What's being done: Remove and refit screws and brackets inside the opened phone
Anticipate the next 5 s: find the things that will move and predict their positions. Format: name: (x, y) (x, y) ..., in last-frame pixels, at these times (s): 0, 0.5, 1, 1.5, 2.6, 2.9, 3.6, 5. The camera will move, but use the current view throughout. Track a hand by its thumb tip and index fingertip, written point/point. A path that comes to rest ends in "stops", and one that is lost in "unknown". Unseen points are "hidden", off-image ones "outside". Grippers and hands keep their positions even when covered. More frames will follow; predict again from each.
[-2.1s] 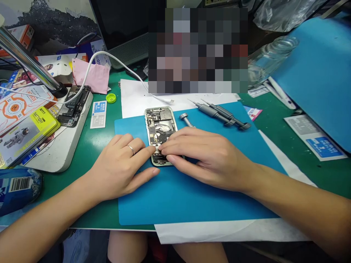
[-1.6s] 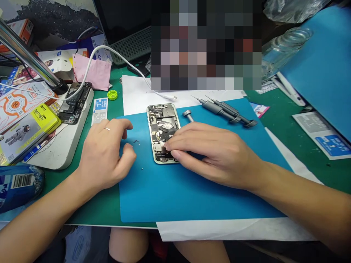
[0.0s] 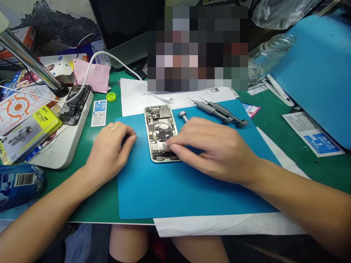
left hand: (133, 136)/(133, 139) (150, 152)/(152, 146) (154, 155)/(161, 149) (155, 157)/(157, 159) (156, 155)/(154, 157) (156, 156)/(153, 158) (152, 152)/(151, 155) (152, 154)/(152, 151)
right hand: (172, 144)/(169, 151) (166, 153)/(162, 151) (163, 158)/(161, 158) (164, 155)/(162, 156) (162, 155)/(161, 156) (163, 154)/(162, 157) (163, 153)/(162, 155) (161, 151)/(160, 152)

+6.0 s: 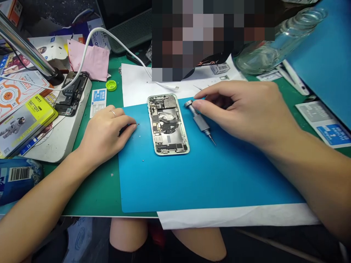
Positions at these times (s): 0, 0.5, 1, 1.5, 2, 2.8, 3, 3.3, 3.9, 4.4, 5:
light gray precision screwdriver: (201, 123) (206, 116) (219, 98) (219, 95) (244, 68) (204, 94) (205, 95) (207, 96) (211, 98) (212, 96) (214, 94)
light gray precision screwdriver: (218, 98) (218, 98) (218, 98) (218, 98) (218, 98) (218, 98) (198, 110) (211, 115) (201, 100) (200, 103) (205, 97)
dark gray precision screwdriver: (237, 99) (237, 99) (237, 99) (237, 99) (237, 99) hidden hidden hidden (226, 108) hidden hidden
right hand: (197, 103)/(194, 103) (201, 109)/(188, 94) (209, 107)/(220, 68) (208, 104)/(205, 87) (247, 64)/(252, 50) (207, 99)/(199, 102) (196, 115)/(184, 106) (203, 108)/(189, 110) (211, 92)/(201, 92) (201, 109)/(191, 99) (207, 97)/(203, 90)

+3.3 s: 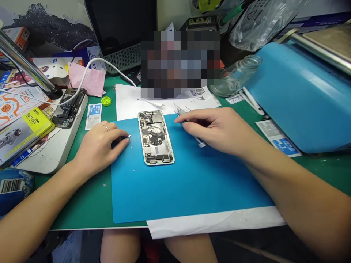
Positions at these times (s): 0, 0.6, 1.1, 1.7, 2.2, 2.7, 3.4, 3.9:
light gray precision screwdriver: (188, 115) (190, 117) (192, 115) (194, 113) (199, 115) (196, 115) (193, 114) (193, 114)
light gray precision screwdriver: (191, 131) (183, 119) (183, 120) (188, 115) stops
dark gray precision screwdriver: hidden (202, 126) hidden hidden (208, 131) (210, 128) (212, 124) (217, 120)
right hand: (185, 125)/(175, 125) (190, 112)/(183, 112) (183, 125)/(175, 117) (189, 115)/(186, 109) (193, 111)/(189, 105) (187, 116)/(181, 111) (206, 117)/(204, 111) (212, 112)/(207, 103)

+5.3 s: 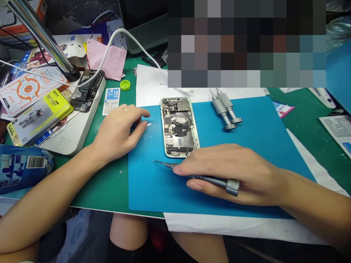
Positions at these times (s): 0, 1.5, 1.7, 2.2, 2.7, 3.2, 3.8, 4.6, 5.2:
dark gray precision screwdriver: (202, 178) hidden (233, 145) hidden hidden hidden hidden hidden (219, 126)
left hand: (145, 123)/(148, 118) (186, 162)/(182, 154) (188, 161)/(183, 143) (179, 148)/(173, 140) (176, 146)/(177, 143) (175, 146)/(177, 143) (178, 146)/(176, 145) (181, 150)/(175, 143) (167, 147)/(176, 144)

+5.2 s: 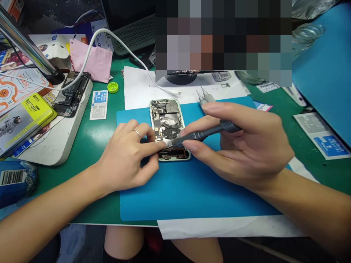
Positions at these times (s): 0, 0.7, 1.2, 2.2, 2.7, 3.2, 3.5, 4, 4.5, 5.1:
dark gray precision screwdriver: (206, 133) (199, 134) (194, 140) (183, 145) (185, 138) (189, 135) (186, 136) (185, 135) (182, 142) (179, 143)
left hand: (157, 152)/(166, 148) (152, 151)/(166, 145) (152, 151)/(164, 147) (149, 150)/(152, 153) (147, 150)/(160, 148) (146, 148)/(157, 150) (146, 148)/(155, 150) (147, 149)/(159, 150) (146, 150)/(156, 150) (147, 150)/(147, 155)
right hand: (180, 145)/(210, 108) (179, 142)/(206, 111) (188, 147)/(198, 114) (186, 148)/(169, 138) (184, 138)/(179, 115) (178, 141)/(169, 120) (175, 146)/(167, 128) (181, 140)/(170, 130) (171, 156)/(166, 140) (171, 152)/(159, 144)

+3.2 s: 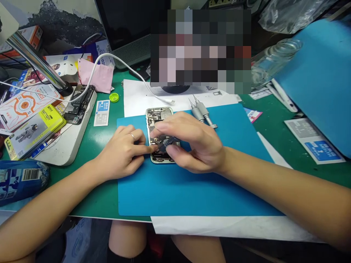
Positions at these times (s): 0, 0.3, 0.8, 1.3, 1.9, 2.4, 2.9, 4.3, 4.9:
dark gray precision screwdriver: (169, 142) (168, 143) (166, 142) (165, 147) (164, 148) hidden hidden (173, 138) (183, 140)
left hand: (143, 152)/(153, 153) (143, 152)/(152, 153) (144, 152)/(155, 153) (143, 153)/(153, 153) (143, 153)/(144, 158) (143, 152)/(144, 158) (143, 153)/(143, 158) (145, 160)/(161, 151) (125, 136)/(131, 139)
right hand: (164, 146)/(149, 131) (162, 150)/(151, 137) (167, 145)/(151, 138) (159, 158)/(151, 146) (160, 155)/(147, 148) (164, 154)/(150, 150) (164, 155)/(152, 149) (167, 144)/(173, 124) (164, 142)/(184, 115)

